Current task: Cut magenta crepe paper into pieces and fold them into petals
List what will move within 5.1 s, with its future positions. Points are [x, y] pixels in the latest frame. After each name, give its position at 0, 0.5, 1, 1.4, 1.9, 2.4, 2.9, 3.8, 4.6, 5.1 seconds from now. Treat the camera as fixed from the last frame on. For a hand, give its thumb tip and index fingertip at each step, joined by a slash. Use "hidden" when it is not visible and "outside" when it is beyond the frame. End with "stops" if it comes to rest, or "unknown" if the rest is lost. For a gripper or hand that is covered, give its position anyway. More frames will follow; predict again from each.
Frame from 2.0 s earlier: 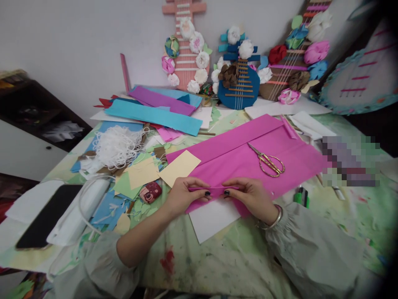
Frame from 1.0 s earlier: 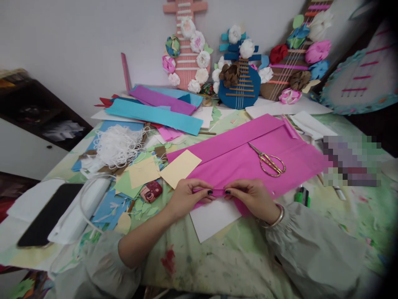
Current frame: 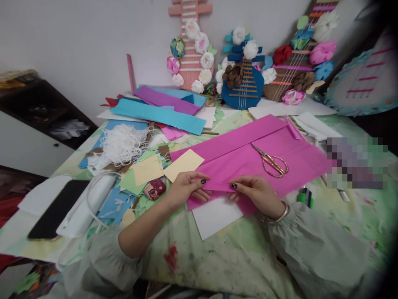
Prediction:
folded magenta crepe paper strip: [218, 186] [220, 187] [218, 188] [219, 187] [218, 188] [219, 187] [219, 194] [220, 193] [223, 196] [222, 191]
left hand: [210, 182]/[210, 179] [210, 188]/[211, 179] [212, 183]/[208, 185] [210, 184]/[208, 173] [211, 185]/[209, 183] [211, 186]/[205, 183] [217, 196]/[215, 194] [213, 192]/[217, 191] [218, 196]/[219, 192] [215, 189]/[211, 184]
right hand: [231, 185]/[229, 187] [233, 187]/[232, 189] [230, 196]/[224, 180] [232, 188]/[227, 181] [230, 190]/[226, 186] [231, 188]/[230, 184] [224, 198]/[221, 194] [224, 196]/[219, 193] [225, 201]/[221, 201] [228, 199]/[222, 201]

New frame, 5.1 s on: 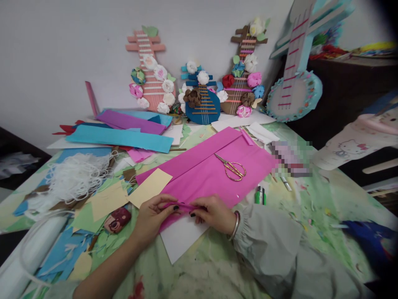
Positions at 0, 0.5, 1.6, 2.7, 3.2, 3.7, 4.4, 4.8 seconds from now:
folded magenta crepe paper strip: [184, 206] [185, 206] [185, 206] [233, 161] [296, 192] stops
pale yellow paper card: [150, 188] [150, 188] [150, 188] [150, 188] [150, 188] [149, 187] [130, 183] [127, 183]
green utility knife: [260, 197] [260, 197] [260, 197] [260, 197] [260, 197] [263, 220] [293, 224] hidden
left hand: [178, 206]/[176, 201] [176, 205]/[173, 196] [168, 203]/[172, 206] [173, 202]/[176, 200] [168, 202]/[171, 193] [159, 192]/[153, 179] [146, 184]/[137, 172] [146, 184]/[136, 170]
right hand: [193, 212]/[187, 215] [191, 208]/[190, 211] [191, 203]/[194, 209] [246, 169]/[238, 164] [303, 187]/[302, 188] [257, 203]/[263, 186] [276, 193]/[276, 179] [227, 166]/[228, 165]

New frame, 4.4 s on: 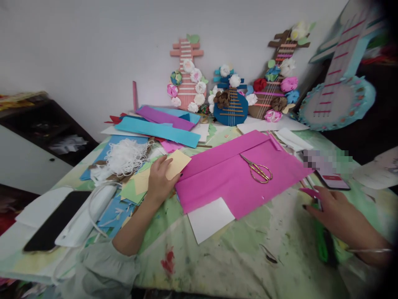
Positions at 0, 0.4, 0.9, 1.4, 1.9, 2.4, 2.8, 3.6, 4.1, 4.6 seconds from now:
large magenta crepe paper sheet: [238, 173] [238, 173] [238, 173] [238, 175] [238, 177] [239, 180] [222, 168] [216, 151] [216, 155] [223, 159]
pale yellow paper card: [174, 165] [177, 163] [210, 191] [225, 196] [225, 196] [225, 196] [225, 196] [225, 196] [225, 196] [186, 177]
gold-handled scissors: [257, 169] [253, 166] [255, 169] [253, 173] [252, 174] [259, 172] [272, 163] [272, 163] [273, 160] [264, 179]
left hand: [179, 171]/[173, 159] [180, 171]/[174, 157] [205, 196]/[206, 173] [206, 156]/[202, 153] [208, 156]/[204, 154] [210, 156]/[206, 156] [195, 143]/[193, 140] [205, 143]/[204, 137] [234, 211]/[227, 183] [196, 178]/[194, 168]
right hand: [306, 201]/[308, 187] [254, 167]/[254, 166] [255, 171]/[258, 167] [262, 169]/[261, 162] [250, 168]/[258, 169] [255, 170]/[257, 166] [265, 158]/[270, 158] [275, 155]/[273, 155] [271, 158]/[268, 151] [252, 172]/[248, 171]

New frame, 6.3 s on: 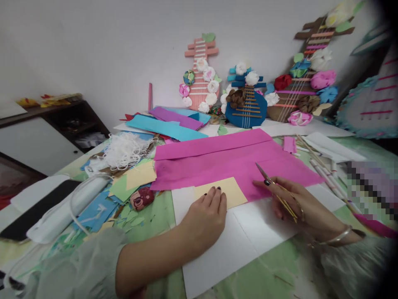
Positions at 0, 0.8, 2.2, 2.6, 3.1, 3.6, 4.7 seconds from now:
left hand: [220, 210]/[225, 196] [219, 209]/[228, 195] [223, 212]/[232, 201] [219, 209]/[229, 197] [224, 207]/[223, 187] [224, 203]/[224, 189] [224, 213]/[226, 189]
right hand: [266, 183]/[261, 186] [263, 181]/[262, 186] [262, 181]/[261, 186] [263, 181]/[261, 186] [262, 181]/[259, 185] [262, 181]/[258, 183] [260, 188]/[254, 192]

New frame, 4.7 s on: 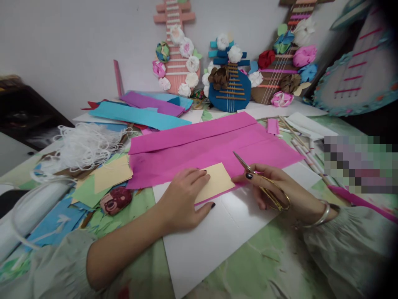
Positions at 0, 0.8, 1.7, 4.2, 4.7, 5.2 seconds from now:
gold-handled scissors: [264, 183] [264, 183] [263, 180] hidden [248, 192] [248, 192]
left hand: [211, 203]/[212, 178] [185, 199]/[204, 178] [189, 196]/[203, 176] [184, 196]/[194, 178] [186, 199]/[194, 176] [184, 183]/[194, 178]

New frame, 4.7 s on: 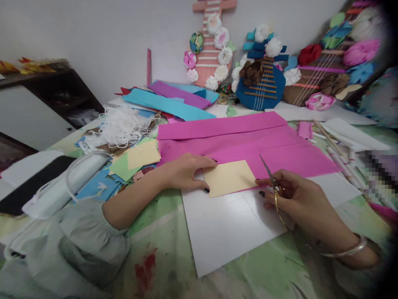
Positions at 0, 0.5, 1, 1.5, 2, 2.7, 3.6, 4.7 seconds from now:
gold-handled scissors: [277, 193] [277, 193] [276, 193] [277, 192] [279, 191] [284, 191] [283, 192] [311, 194]
left hand: [210, 188]/[219, 168] [209, 173]/[218, 170] [208, 170]/[218, 171] [219, 191]/[227, 171] [219, 198]/[229, 176] [219, 198]/[230, 177] [220, 194]/[231, 179] [239, 184]/[242, 180]
right hand: [265, 191]/[264, 183] [265, 191]/[263, 182] [266, 194]/[263, 183] [268, 195]/[266, 187] [265, 192]/[269, 186] [265, 189]/[267, 182] [266, 190]/[269, 184] [290, 180]/[293, 190]

